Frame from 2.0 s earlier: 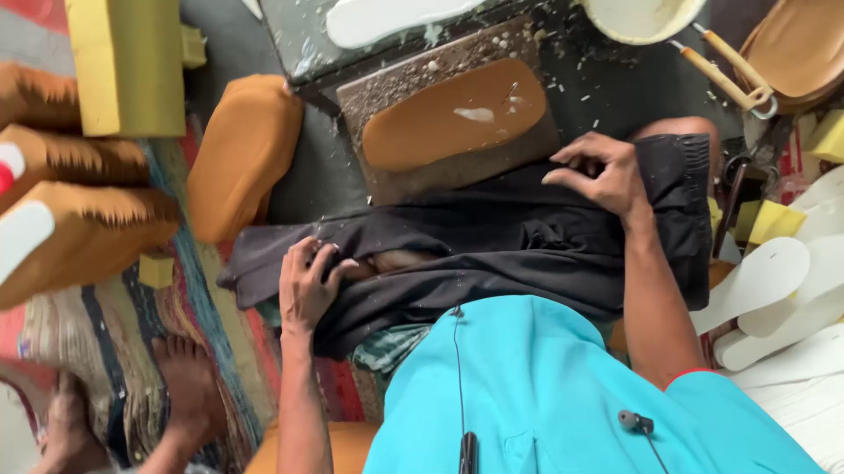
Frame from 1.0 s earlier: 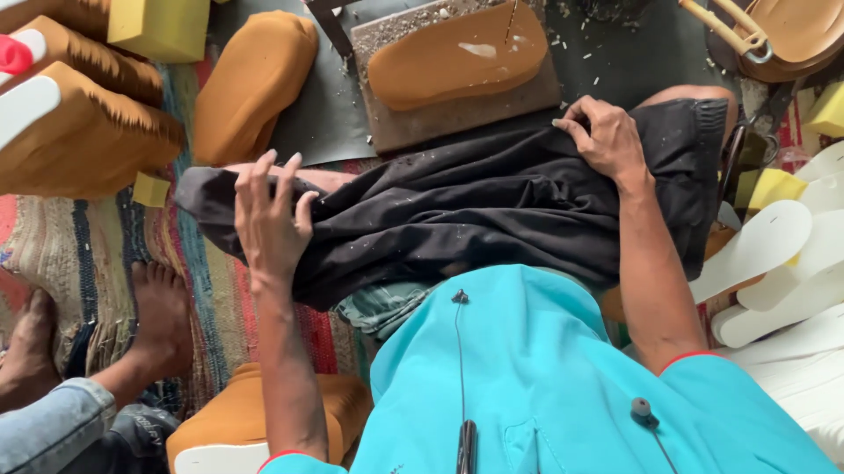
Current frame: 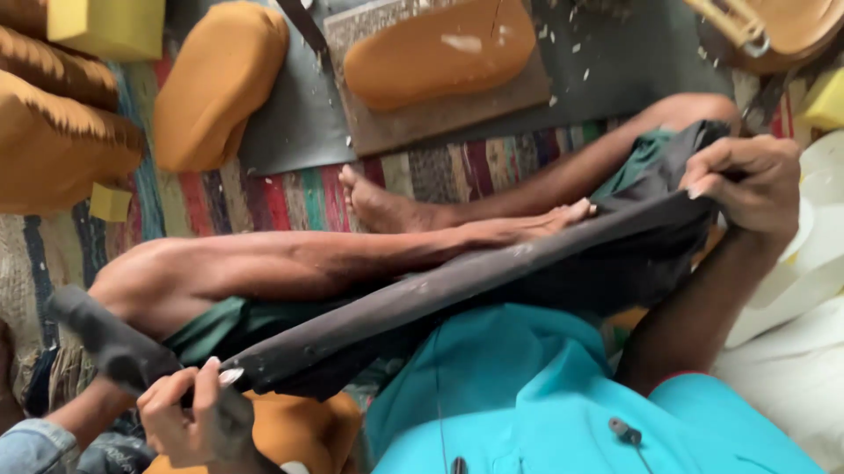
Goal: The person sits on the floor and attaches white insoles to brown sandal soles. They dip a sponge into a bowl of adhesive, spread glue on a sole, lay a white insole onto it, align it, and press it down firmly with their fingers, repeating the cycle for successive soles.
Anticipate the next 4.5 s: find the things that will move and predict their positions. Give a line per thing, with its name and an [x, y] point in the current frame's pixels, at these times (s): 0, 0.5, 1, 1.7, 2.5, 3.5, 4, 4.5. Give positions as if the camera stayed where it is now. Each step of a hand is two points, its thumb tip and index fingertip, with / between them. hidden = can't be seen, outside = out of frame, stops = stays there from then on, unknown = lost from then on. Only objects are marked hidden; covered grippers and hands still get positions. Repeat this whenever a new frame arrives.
black cloth: [448, 296] [437, 215] [448, 216] [446, 208] [444, 218] [435, 202] [449, 207] [469, 198]
left hand: [219, 364]/[214, 365] [234, 206]/[228, 202] [261, 182]/[252, 175] [226, 226]/[208, 218] [187, 234]/[184, 251] [188, 246]/[161, 246] [352, 164]/[353, 146] [228, 116]/[223, 117]
right hand: [691, 173]/[699, 178] [518, 105]/[528, 97] [532, 120]/[541, 104] [424, 242]/[422, 238] [373, 189]/[384, 182] [355, 156]/[350, 139] [535, 109]/[535, 109] [596, 76]/[584, 112]

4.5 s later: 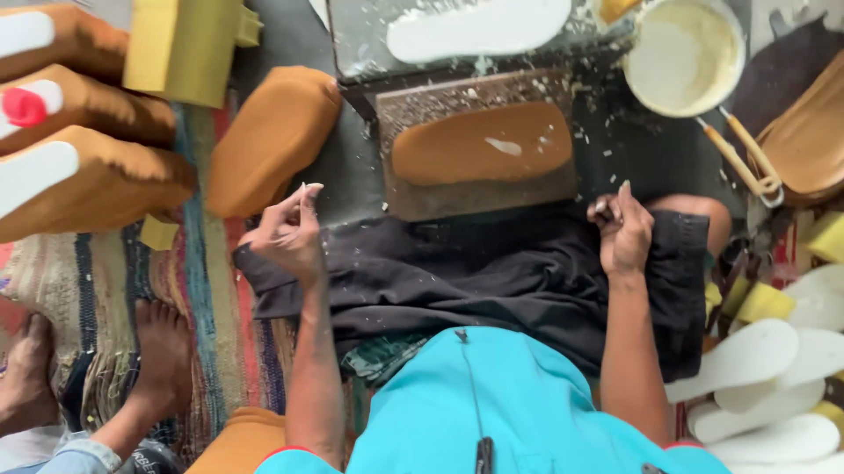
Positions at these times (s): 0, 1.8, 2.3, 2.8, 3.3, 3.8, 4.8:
stack of white insoles: hidden outside [697, 405] [565, 248] [389, 39] outside outside
yellow glue sponge: [617, 8] [617, 8] [617, 8] [617, 8] [617, 8] [617, 8] outside
left hand: [306, 186]/[302, 186] [282, 172]/[278, 176] [286, 172]/[281, 176] [448, 198]/[445, 184] [436, 99]/[358, 35] outside [424, 3]/outside

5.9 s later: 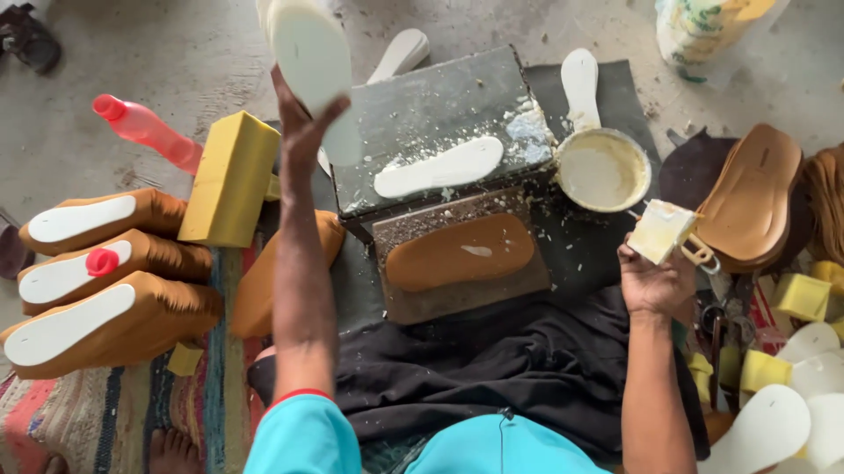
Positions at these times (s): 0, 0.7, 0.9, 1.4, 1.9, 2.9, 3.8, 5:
stack of white insoles: [311, 66] [367, 133] [371, 124] [441, 152] [444, 159] [440, 145] [438, 149] [415, 147]
yellow glue sponge: [662, 232] [654, 234] [660, 224] [666, 225] [657, 228] [660, 214] [611, 154] [485, 120]
white insole: hidden hidden hidden hidden hidden [440, 131] [439, 141] [416, 137]
left hand: [353, 101]/[298, 55] [394, 159]/[358, 101] [394, 156]/[361, 95] [446, 171]/[443, 154] [449, 174]/[438, 145] [399, 194]/[367, 132] [376, 186]/[381, 173] [366, 178]/[379, 165]
right hand: [687, 248]/[665, 216] [678, 242]/[661, 222] [683, 241]/[664, 223] [687, 244]/[665, 219] [677, 242]/[657, 220] [678, 228]/[654, 203] [611, 169]/[608, 162] [484, 140]/[467, 127]

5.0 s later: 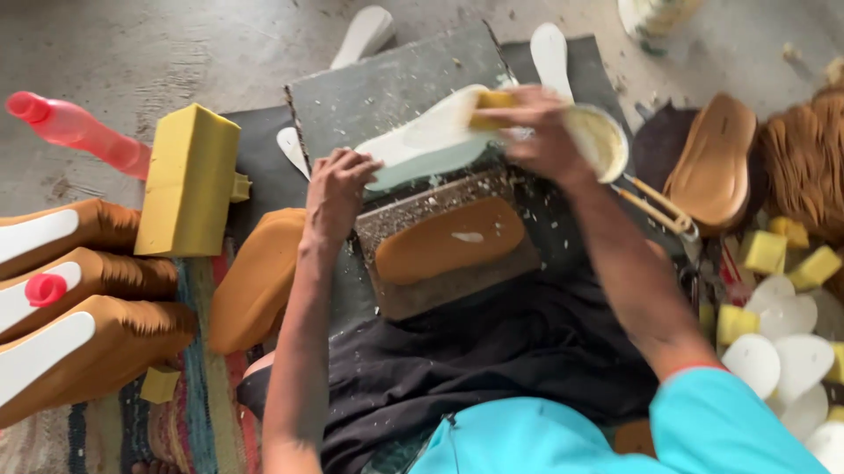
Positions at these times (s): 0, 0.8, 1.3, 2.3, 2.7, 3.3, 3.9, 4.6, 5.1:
stack of white insoles: [425, 142] [421, 143] [419, 190] stops
yellow glue sponge: [493, 109] [402, 138] [444, 121] [442, 169] [518, 126] [442, 106] hidden hidden hidden
white insole: [422, 132] [435, 120] [426, 129] [426, 129] [427, 126] [360, 165] [455, 227] [454, 249] [459, 246]
left hand: [366, 179]/[380, 164] [367, 185]/[383, 169] [477, 103]/[510, 58] [370, 168]/[378, 138] [359, 178]/[361, 165] [256, 196]/[253, 198] [376, 267]/[364, 257] [402, 273]/[384, 265] [412, 272]/[394, 260]
right hand: [486, 129]/[468, 117] [436, 144]/[416, 116] [444, 143]/[444, 115] [442, 190]/[436, 159] [518, 143]/[511, 113] [454, 138]/[444, 101] [517, 221]/[531, 212] [509, 242]/[516, 235] [510, 259]/[504, 241]

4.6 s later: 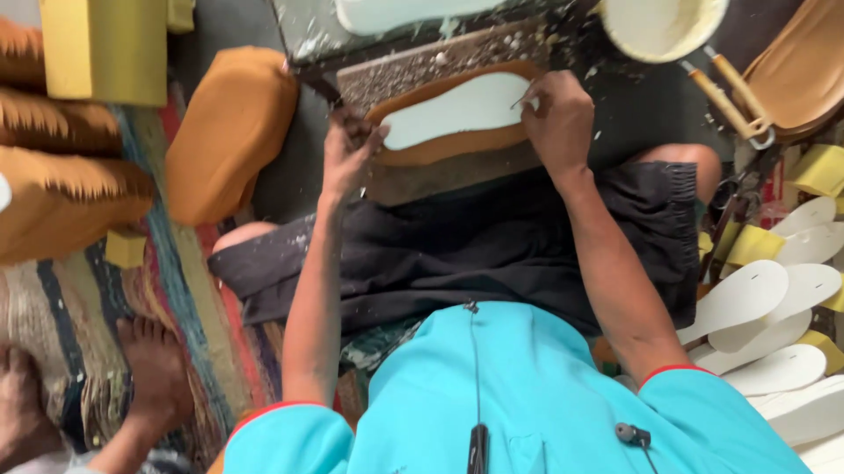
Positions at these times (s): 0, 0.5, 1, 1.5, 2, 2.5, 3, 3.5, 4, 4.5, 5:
white insole: [456, 111] [462, 106] [465, 108] [469, 108] [478, 98] stops
brown sole piece: [227, 136] [227, 136] [227, 136] [227, 136] [227, 136] [227, 136] [227, 136] [227, 136] [226, 112] [231, 138] [212, 143]
left hand: [383, 129]/[360, 115] [396, 130]/[374, 111] [395, 131]/[365, 112] [393, 143]/[403, 98] [397, 167]/[370, 86] [443, 164]/[440, 167] [554, 263]/[552, 247] [557, 254]/[559, 240] [285, 57]/[276, 50] [302, 73]/[280, 54] [140, 128]/[121, 131]
right hand: [525, 104]/[536, 96] [521, 129]/[520, 104] [496, 153]/[475, 109] [511, 151]/[491, 109] [634, 136]/[622, 128] [630, 132]/[622, 126] [621, 132]/[614, 127] [617, 130]/[611, 126] [619, 122]/[614, 118] [618, 123]/[608, 115] [608, 117]/[599, 109]

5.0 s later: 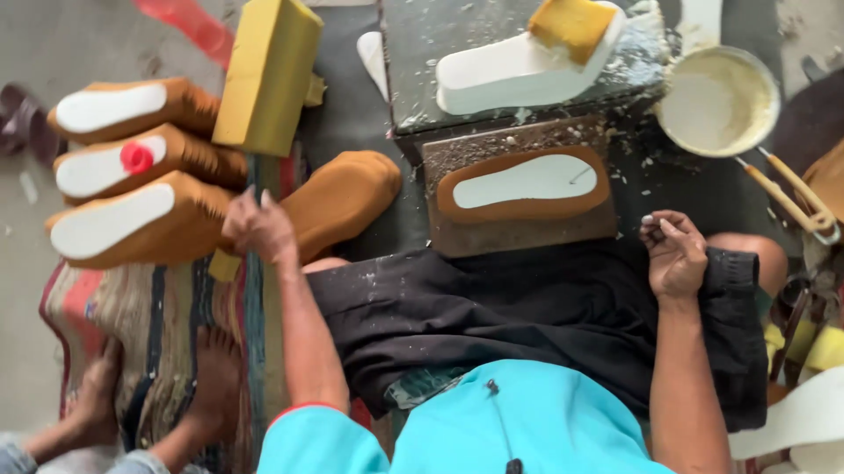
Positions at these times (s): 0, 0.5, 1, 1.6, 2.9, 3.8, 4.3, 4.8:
stack of white insoles: [521, 72] [521, 72] [521, 72] [521, 72] [534, 45] [550, 30] [541, 45] [557, 57]
yellow glue sponge: [571, 26] [571, 26] [571, 26] [571, 26] [747, 22] [535, 9] outside [458, 48]
brown sole piece: [323, 207] [322, 212] [491, 241] [538, 179] [553, 158] stops
left hand: [275, 190]/[262, 190] [269, 238]/[258, 250] [443, 261]/[415, 233] [451, 196]/[438, 179] [457, 100]/[446, 72] [444, 84]/[470, 66] [475, 106]/[457, 91] [577, 19]/outside
right hand: [667, 224]/[658, 216] [669, 228]/[662, 220] [521, 266]/[535, 215] [602, 173]/[616, 160] [717, 52]/[755, 19] [531, 56]/[520, 15] [574, 32]/[574, 4] [469, 111]/[481, 75]

